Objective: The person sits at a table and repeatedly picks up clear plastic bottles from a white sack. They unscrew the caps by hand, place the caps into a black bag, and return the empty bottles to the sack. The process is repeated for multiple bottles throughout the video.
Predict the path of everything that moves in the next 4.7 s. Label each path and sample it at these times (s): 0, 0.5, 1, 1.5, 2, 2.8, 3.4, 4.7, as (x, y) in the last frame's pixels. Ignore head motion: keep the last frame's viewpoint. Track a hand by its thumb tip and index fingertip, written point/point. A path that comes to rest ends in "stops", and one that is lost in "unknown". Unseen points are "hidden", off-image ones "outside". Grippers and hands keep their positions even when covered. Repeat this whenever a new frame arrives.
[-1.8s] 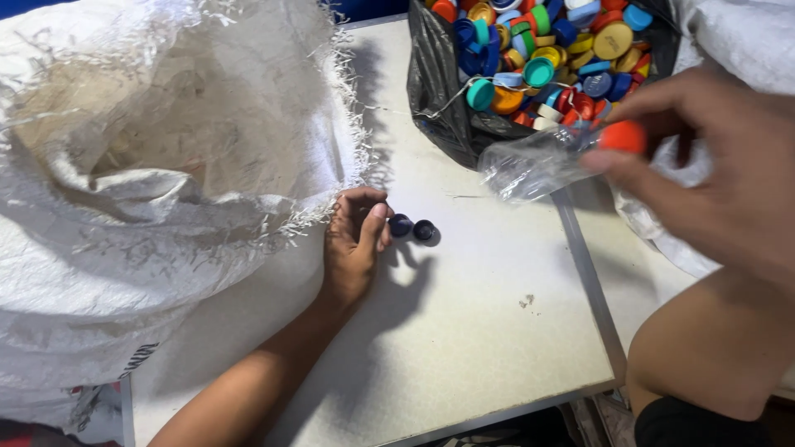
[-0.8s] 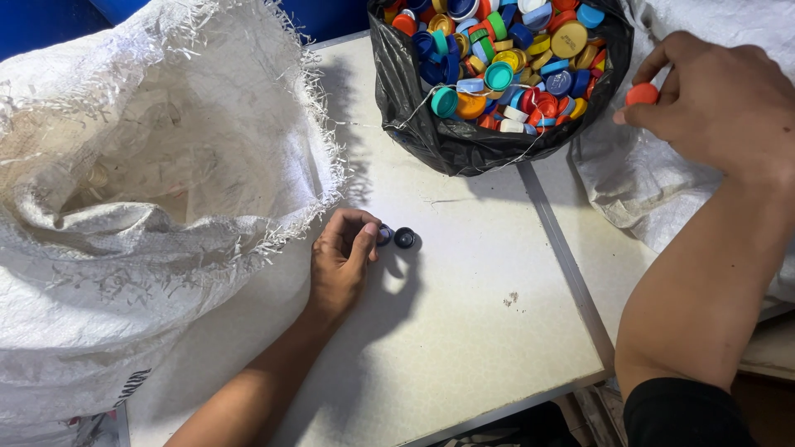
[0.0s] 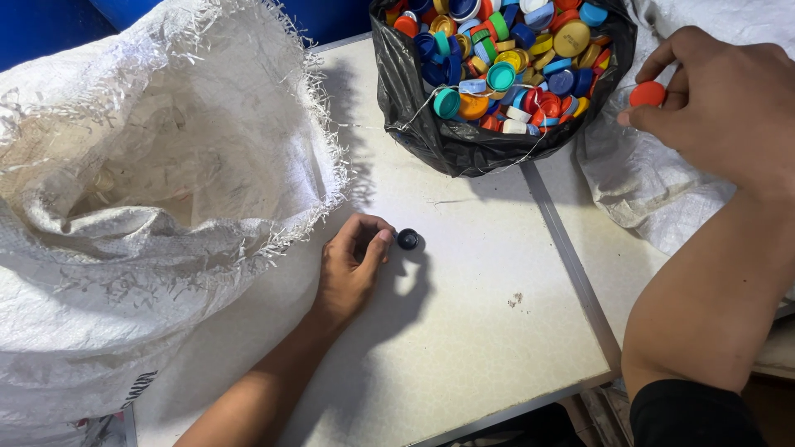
clear plastic bottle with orange-red cap: (630, 124) (613, 135) (606, 133) (604, 137) stops
left hand: (388, 234)/(390, 235) (398, 239)/(399, 237) (404, 242)/(404, 240) (406, 243)/(406, 240) (407, 243)/(405, 239) (408, 245)/(407, 240) (406, 251)/(403, 240) (405, 261)/(401, 261)
right hand: (625, 122)/(661, 81) (608, 136)/(641, 103) (604, 129)/(626, 100) (599, 134)/(614, 100) (576, 123)/(590, 99) (578, 127)/(594, 95) (393, 253)/(388, 220) (271, 221)/(227, 203)

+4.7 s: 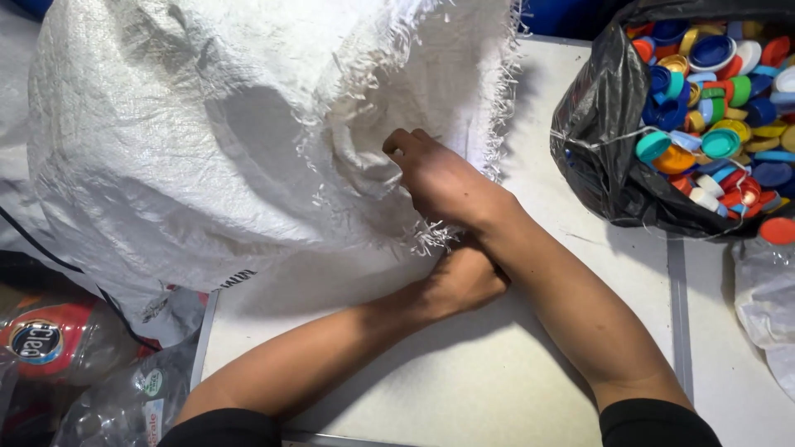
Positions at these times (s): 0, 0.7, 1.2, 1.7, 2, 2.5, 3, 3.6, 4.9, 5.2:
clear plastic bottle with red neck ring: hidden hidden hidden (414, 160) (448, 138) (521, 223) (522, 223) (534, 210) (530, 221) (529, 222)
left hand: (506, 270)/(499, 267) (498, 269)/(495, 260) (499, 262)/(484, 258) (508, 263)/(494, 261) (527, 271)/(519, 266) (503, 221)/(522, 225) (491, 211)/(517, 194) (541, 244)/(534, 200) (541, 247)/(539, 203) (543, 248)/(539, 207)
right hand: (418, 181)/(383, 147) (411, 205)/(378, 168) (428, 225)/(390, 186) (401, 170)/(405, 146) (429, 151)/(432, 115) (528, 236)/(541, 202) (538, 262)/(540, 233) (532, 228)/(548, 213) (556, 196)/(578, 185) (550, 199)/(576, 192)

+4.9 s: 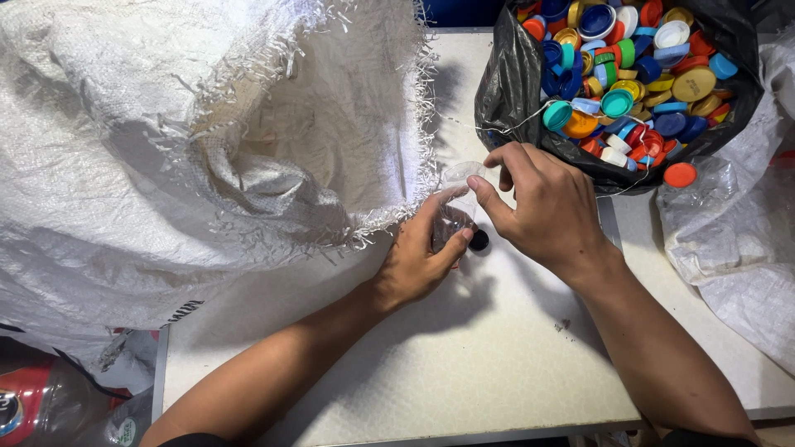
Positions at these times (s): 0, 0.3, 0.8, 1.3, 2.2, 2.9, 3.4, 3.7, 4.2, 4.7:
left hand: (471, 233)/(465, 190) (473, 233)/(466, 193) (472, 231)/(464, 199) (474, 233)/(469, 200) (475, 235)/(471, 205) (476, 238)/(467, 208) (478, 242)/(467, 210) (479, 240)/(467, 211) (479, 239)/(469, 210) (478, 241)/(476, 214)
right hand: (472, 182)/(492, 168) (468, 185)/(492, 174) (459, 198)/(482, 192) (469, 192)/(482, 158) (489, 195)/(474, 165) (485, 197)/(472, 168) (482, 197)/(468, 167) (480, 197)/(466, 164) (485, 199)/(470, 168) (485, 209)/(478, 180)

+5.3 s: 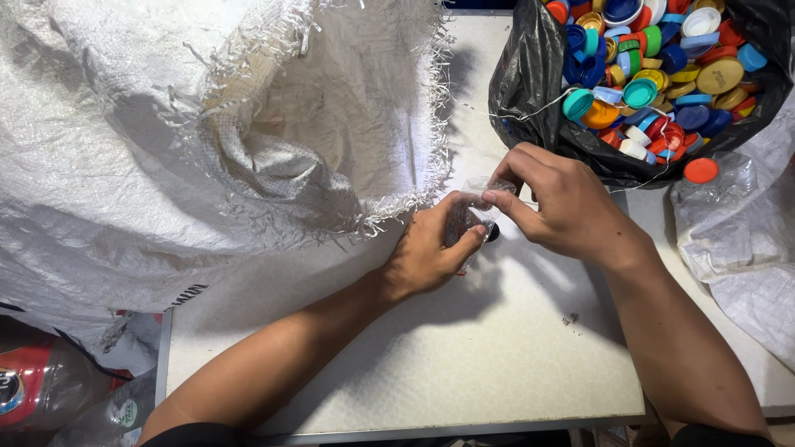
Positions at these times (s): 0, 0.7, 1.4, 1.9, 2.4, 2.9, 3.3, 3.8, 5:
clear plastic bottle with red neck ring: (475, 211) (466, 208) (458, 200) (455, 201) (456, 201) (457, 200) (491, 196) (507, 189) (491, 179)
left hand: (486, 229)/(485, 207) (481, 223)/(479, 195) (473, 213)/(464, 186) (471, 210)/(460, 185) (470, 213)/(461, 185) (470, 211)/(464, 186) (487, 224)/(484, 215) stops
right hand: (489, 198)/(503, 182) (481, 191)/(488, 164) (469, 181)/(488, 164) (473, 183)/(480, 165) (475, 190)/(480, 177) (478, 185)/(483, 156) (532, 186)/(537, 167) (553, 178)/(565, 161) (523, 180)/(542, 140)

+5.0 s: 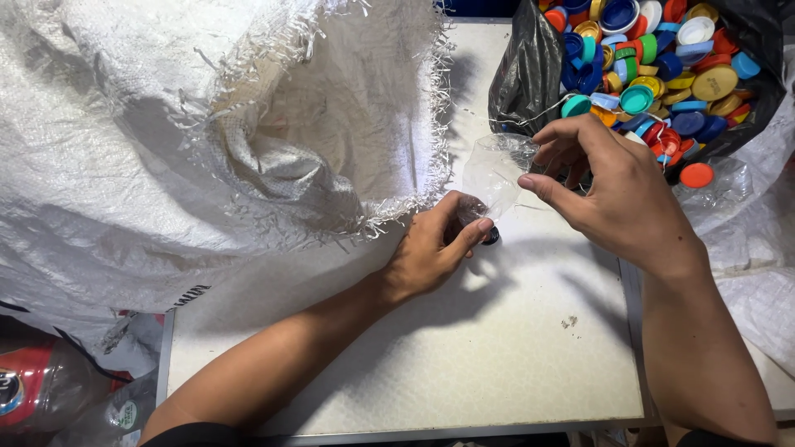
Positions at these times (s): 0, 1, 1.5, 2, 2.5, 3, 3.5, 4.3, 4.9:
clear plastic bottle with red neck ring: (492, 181) (491, 196) (489, 194) (484, 202) (486, 199) (485, 201) (492, 196) (449, 174) (455, 179)
left hand: (489, 224)/(481, 214) (497, 238)/(485, 217) (497, 235)/(485, 219) (498, 236)/(481, 231) (496, 237)/(481, 228) (490, 232)/(482, 222) (492, 228)/(483, 222) (462, 209)/(458, 188) (466, 216)/(464, 194)
right hand: (524, 182)/(542, 143) (515, 194)/(518, 159) (508, 189)/(514, 154) (498, 193)/(506, 163) (501, 193)/(504, 158) (503, 194)/(516, 168) (546, 196)/(559, 142) (459, 255)/(467, 247) (681, 79)/(696, 44)

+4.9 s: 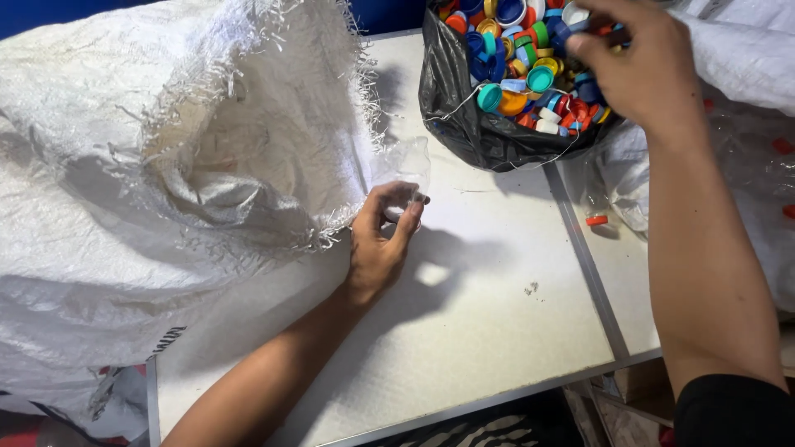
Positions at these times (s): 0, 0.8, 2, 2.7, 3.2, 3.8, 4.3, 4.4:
clear plastic bottle with orange-red cap: (590, 189) (590, 189) (590, 189) (590, 189) (590, 189) (714, 173) hidden hidden
clear plastic bottle with red neck ring: (402, 176) (406, 199) (402, 192) (422, 187) (422, 165) stops
red bottle cap: hidden (611, 71) (443, 212) (520, 172) (621, 58) stops
left hand: (417, 207)/(412, 188) (428, 218)/(405, 195) (426, 210)/(399, 195) (424, 213)/(389, 172) (409, 199)/(401, 185) (423, 207)/(414, 190) (448, 230)/(441, 175) (449, 238)/(432, 174)
right hand: (571, 54)/(575, 23) (608, 99)/(619, 59) (452, 211)/(438, 219) (493, 193)/(499, 169) (630, 147)/(640, 128) (748, 191)/(760, 170) (657, 116)/(666, 105) (616, 112)/(614, 101)

